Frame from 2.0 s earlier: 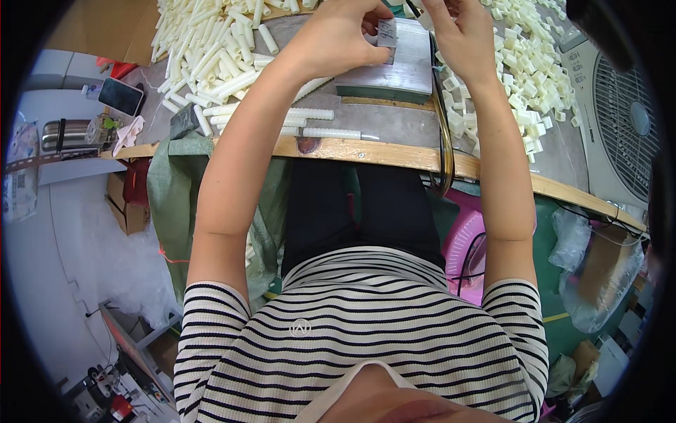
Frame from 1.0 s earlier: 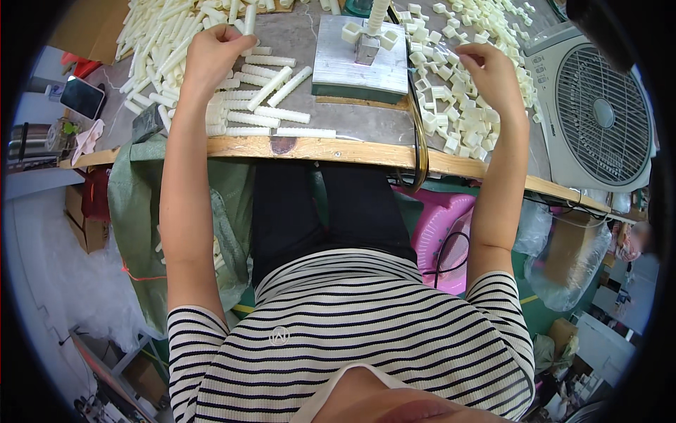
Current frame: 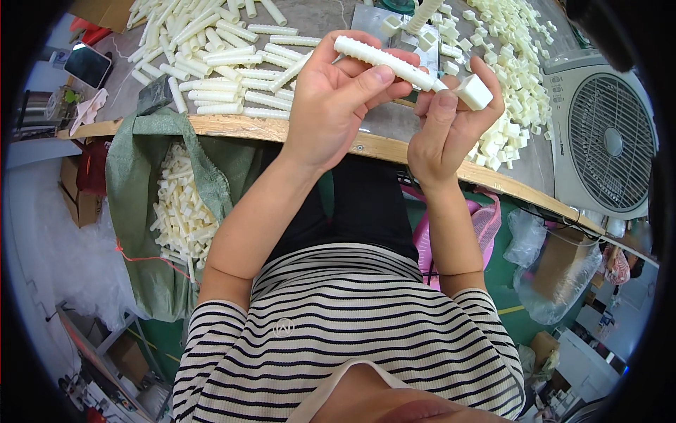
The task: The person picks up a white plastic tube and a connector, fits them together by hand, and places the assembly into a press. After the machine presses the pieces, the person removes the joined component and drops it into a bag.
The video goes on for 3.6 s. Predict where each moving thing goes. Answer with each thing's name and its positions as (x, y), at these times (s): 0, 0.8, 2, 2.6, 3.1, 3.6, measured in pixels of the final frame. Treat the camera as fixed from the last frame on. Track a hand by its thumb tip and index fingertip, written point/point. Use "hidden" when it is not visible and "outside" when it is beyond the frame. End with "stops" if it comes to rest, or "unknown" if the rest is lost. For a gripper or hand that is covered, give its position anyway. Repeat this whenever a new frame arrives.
white tube with connector attached: (419, 21) outside (323, 66) (349, 95) (369, 91) outside
white ribbed plastic tube: (382, 61) (509, 36) (428, 11) (428, 11) (428, 11) (428, 1)
white double-socket connector: (463, 92) (457, 45) (410, 32) (410, 32) (410, 32) hidden
white ribbed plastic tube: hidden hidden (362, 40) (388, 69) (420, 85) (368, 109)
white double-socket connector: hidden hidden (479, 56) (463, 77) (462, 118) (407, 121)
left hand: (381, 67)/(379, 41) outside (358, 27)/(365, 28) (400, 74)/(378, 57) (422, 90)/(415, 72) (428, 30)/(411, 22)
right hand: (448, 91)/(476, 59) (472, 53)/(472, 33) (483, 62)/(481, 62) (470, 73)/(463, 62) (484, 127)/(494, 74) (434, 102)/(426, 83)

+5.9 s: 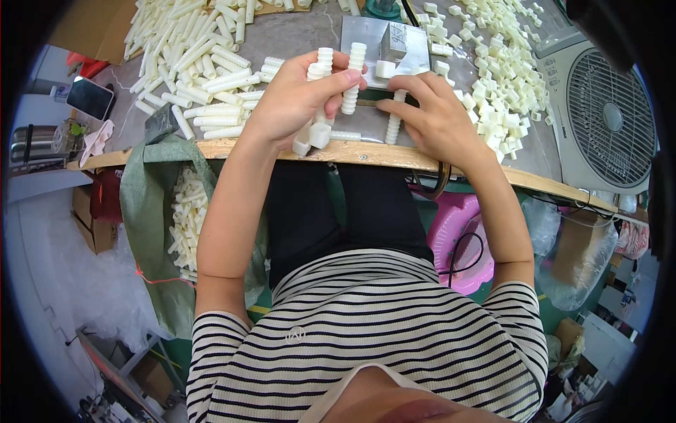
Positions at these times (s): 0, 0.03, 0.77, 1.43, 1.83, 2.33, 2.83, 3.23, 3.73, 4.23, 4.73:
white tube with connector attached: (315, 100) (313, 101) (345, 33) (280, 56) (263, 70) (347, 45) (343, 35) (267, 82) (319, 115) (358, 141) (334, 111)
white ribbed plastic tube: (323, 79) (322, 80) (348, 8) (280, 35) (256, 50) (358, 30) (358, 22) (265, 53) (325, 83) (370, 108) hidden
white double-socket connector: (320, 132) (318, 134) (336, 68) (300, 77) (281, 96) (292, 33) (284, 23) (284, 113) (326, 142) (348, 178) (350, 132)
white ribbed plastic tube: (395, 116) (396, 116) (416, 9) (338, 12) (309, 14) (406, 13) stops
white double-socket connector: (399, 72) (400, 72) (390, 37) (342, 35) (320, 35) (395, 34) (395, 31) (393, 36) stops
white ribbed plastic tube: (353, 78) (353, 79) (361, 22) (303, 28) (281, 46) (381, 28) (377, 21) (278, 53) (362, 81) (401, 107) (352, 68)
white double-socket connector: hidden hidden hidden hidden hidden hidden hidden hidden hidden (422, 154) (337, 229)
left hand: (356, 73)/(358, 70) (356, 73)/(360, 72) (381, 27)/(370, 18) (329, 44)/(321, 34) (299, 40)/(299, 32) (377, 50)/(377, 29) (371, 43)/(375, 18) (291, 32)/(303, 33) (361, 73)/(370, 58) (404, 108)/(407, 109) (348, 47)/(360, 60)
right hand: (414, 118)/(392, 105) (412, 118)/(391, 105) (432, 24)/outside (385, 37)/outside (381, 61)/(382, 24) (399, 57)/outside (390, 65)/outside (472, 56)/(472, 37) (445, 62)/(447, 53) (445, 73)/(444, 62) (349, 225)/(346, 210)

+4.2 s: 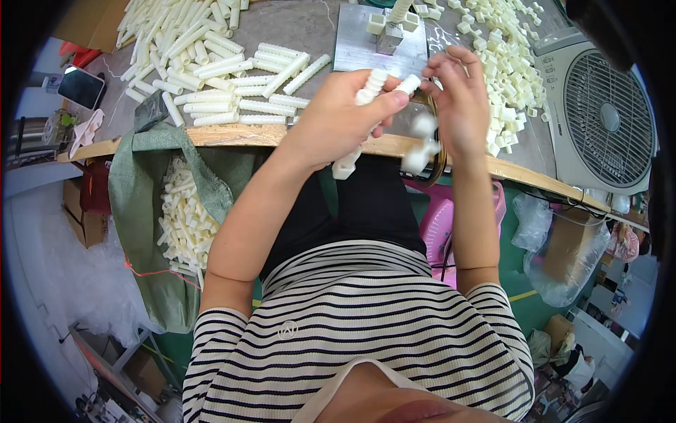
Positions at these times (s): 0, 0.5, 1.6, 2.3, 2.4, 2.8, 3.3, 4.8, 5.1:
white tube with connector attached: (355, 127) (330, 97) (320, 203) outside (320, 5) (142, 211) hidden hidden hidden
white ribbed plastic tube: (370, 92) hidden (332, 190) outside outside (133, 200) hidden hidden hidden
white double-socket connector: (344, 165) (349, 115) hidden hidden hidden hidden hidden hidden hidden
white ribbed plastic tube: (400, 11) (400, 11) (400, 11) outside outside (151, 198) hidden hidden hidden
white double-socket connector: (393, 23) (393, 23) (393, 23) (400, 13) (392, 5) (178, 227) hidden hidden hidden
white ribbed plastic tube: (399, 95) (336, 70) (370, 192) (515, 45) (496, 9) outside (405, 12) stops
white double-socket connector: (420, 143) (330, 218) (392, 166) (452, 55) (438, 25) (391, 21) (395, 25) stops
white ribbed plastic tube: (285, 74) (285, 74) (285, 74) (285, 74) (285, 74) (285, 74) (285, 74) (415, 115) (429, 116)
white double-socket connector: hidden hidden hidden hidden hidden hidden hidden (475, 84) (456, 82)
left hand: (404, 95)/(406, 96) (348, 31)/(360, 45) (366, 199)/(367, 185) outside outside (137, 201)/(153, 176) (242, 107)/(239, 94) (416, 128)/(420, 106) (414, 131)/(426, 122)
right hand: (447, 63)/(445, 52) (343, 214)/(339, 199) (373, 173)/(385, 150) (474, 50)/(461, 35) (453, 20)/(443, 5) (437, 12)/outside (482, 47)/(472, 28) (506, 74)/(445, 66) (478, 59)/(436, 73)

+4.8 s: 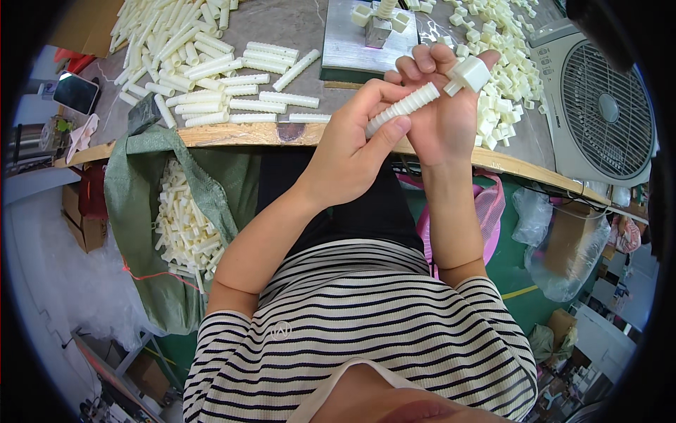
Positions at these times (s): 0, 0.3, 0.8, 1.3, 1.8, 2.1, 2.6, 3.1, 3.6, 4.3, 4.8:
white ribbed plastic tube: (387, 8) (387, 8) (387, 8) outside (307, 28) (270, 56) (324, 39) outside (315, 3) (284, 84) (320, 117)
white double-socket connector: (380, 19) (380, 19) (380, 19) (392, 20) (360, 54) (341, 77) (319, 105) (318, 63) (311, 69) (286, 143) (311, 180)
white ribbed plastic tube: (402, 109) (417, 109) (394, 98) outside outside (404, 5) (365, 54) outside outside outside outside
white double-socket connector: (466, 76) (446, 74) (438, 90) (447, 29) (375, 17) (368, 14) (403, 35) (379, 12) stops
white ribbed plastic tube: (297, 70) (297, 70) (297, 70) (301, 66) (304, 63) (289, 34) (366, 14) outside (335, 11) (327, 51) (382, 96)
left hand: (405, 122)/(409, 99) (402, 125)/(415, 116) (365, 106)/(384, 113) outside (296, 77)/(282, 67) (289, 58)/(279, 52) (358, 29)/(359, 19) outside outside (339, 73)/(341, 54) (365, 105)/(393, 114)
right hand: (497, 63)/(432, 57) (466, 48)/(422, 64) (456, 67)/(428, 50) (469, 16)/outside (413, 45)/outside (478, 51)/(473, 31) (404, 61)/(396, 31) (400, 8)/(399, 3) (405, 16)/(407, 11) (451, 60)/(452, 53) (456, 22)/(419, 8)

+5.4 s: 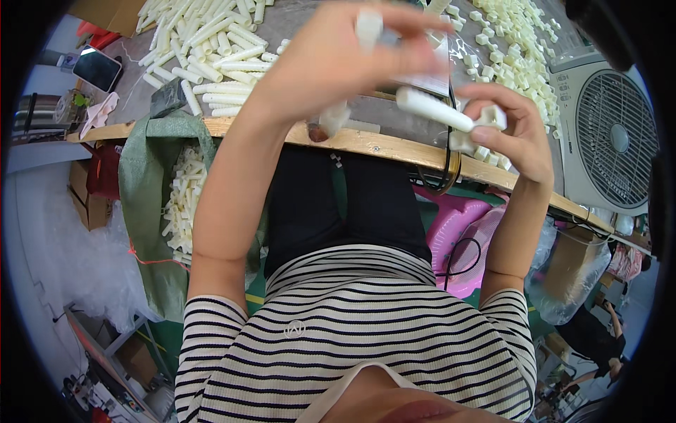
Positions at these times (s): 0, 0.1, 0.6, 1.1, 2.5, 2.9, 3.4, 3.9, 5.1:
white ribbed plastic tube: (365, 34) (353, 32) (316, 28) (290, 34) (374, 131) (379, 153) hidden hidden (357, 105)
white ribbed plastic tube: (436, 3) (436, 1) (350, 11) (300, 26) (397, 116) (401, 138) hidden hidden (374, 106)
white double-socket connector: (428, 34) (429, 35) hidden hidden hidden hidden hidden hidden (355, 174)
white ribbed plastic tube: (435, 110) (498, 68) (447, 4) (432, 16) (432, 16) (432, 16) (442, 1) hidden (377, 96)
white double-socket connector: (478, 129) (500, 108) (423, 19) (421, 33) (421, 33) (421, 33) (430, 34) hidden hidden
white ribbed plastic tube: hidden hidden hidden (315, 32) (440, 108) (439, 131) (506, 47) (450, 3) (431, 20)
white double-socket connector: hidden hidden hidden hidden (474, 75) (468, 104) (512, 92) (421, 32) (421, 33)
left hand: (422, 63)/(432, 47) (436, 4)/outside (311, 33)/(315, 25) (297, 41)/(298, 28) (422, 133)/(420, 121) (417, 158)/(411, 151) (450, 22)/(437, 2) (308, 26)/(308, 2) (406, 121)/(406, 102)
right hand: (477, 133)/(460, 94) (506, 103)/(494, 56) (427, 19)/(419, 9) (477, 48)/(474, 30) (476, 76)/(456, 64) (469, 102)/(431, 82) (486, 72)/(493, 47) (426, 23)/(424, 7) (487, 88)/(486, 59)

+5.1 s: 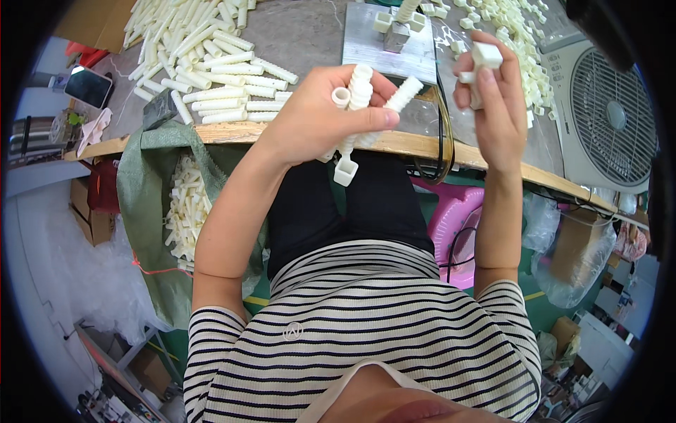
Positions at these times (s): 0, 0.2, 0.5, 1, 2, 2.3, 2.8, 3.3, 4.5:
white ribbed plastic tube: (341, 100) (346, 113) hidden hidden hidden hidden hidden hidden hidden
white ribbed plastic tube: (360, 90) (367, 105) hidden hidden hidden hidden hidden hidden hidden
white ribbed plastic tube: (393, 106) (403, 115) (402, 114) (454, 16) (484, 27) outside outside outside hidden
white double-socket connector: (481, 72) (438, 76) (421, 85) (483, 62) (473, 83) (464, 28) (398, 21) (402, 17) (387, 20)
heap of white plastic tubes: (188, 40) (188, 40) (188, 40) (188, 40) (255, 38) (283, 48) (275, 53) stops
white ribbed plastic tube: hidden hidden hidden hidden hidden (289, 127) (289, 127) hidden (275, 195)
left hand: (391, 112)/(390, 93) (400, 136)/(394, 118) (375, 138)/(383, 121) outside (242, 12)/outside (279, 26)/(257, 1) (266, 86)/(260, 88) (261, 134)/(259, 114) (262, 207)/(271, 198)
right hand: (472, 72)/(469, 43) (433, 81)/(421, 51) (413, 99)/(399, 86) (484, 42)/(469, 30) (480, 66)/(452, 34) (470, 14)/(455, 5) (425, 2)/outside (411, 14)/outside (483, 110)/(489, 95)

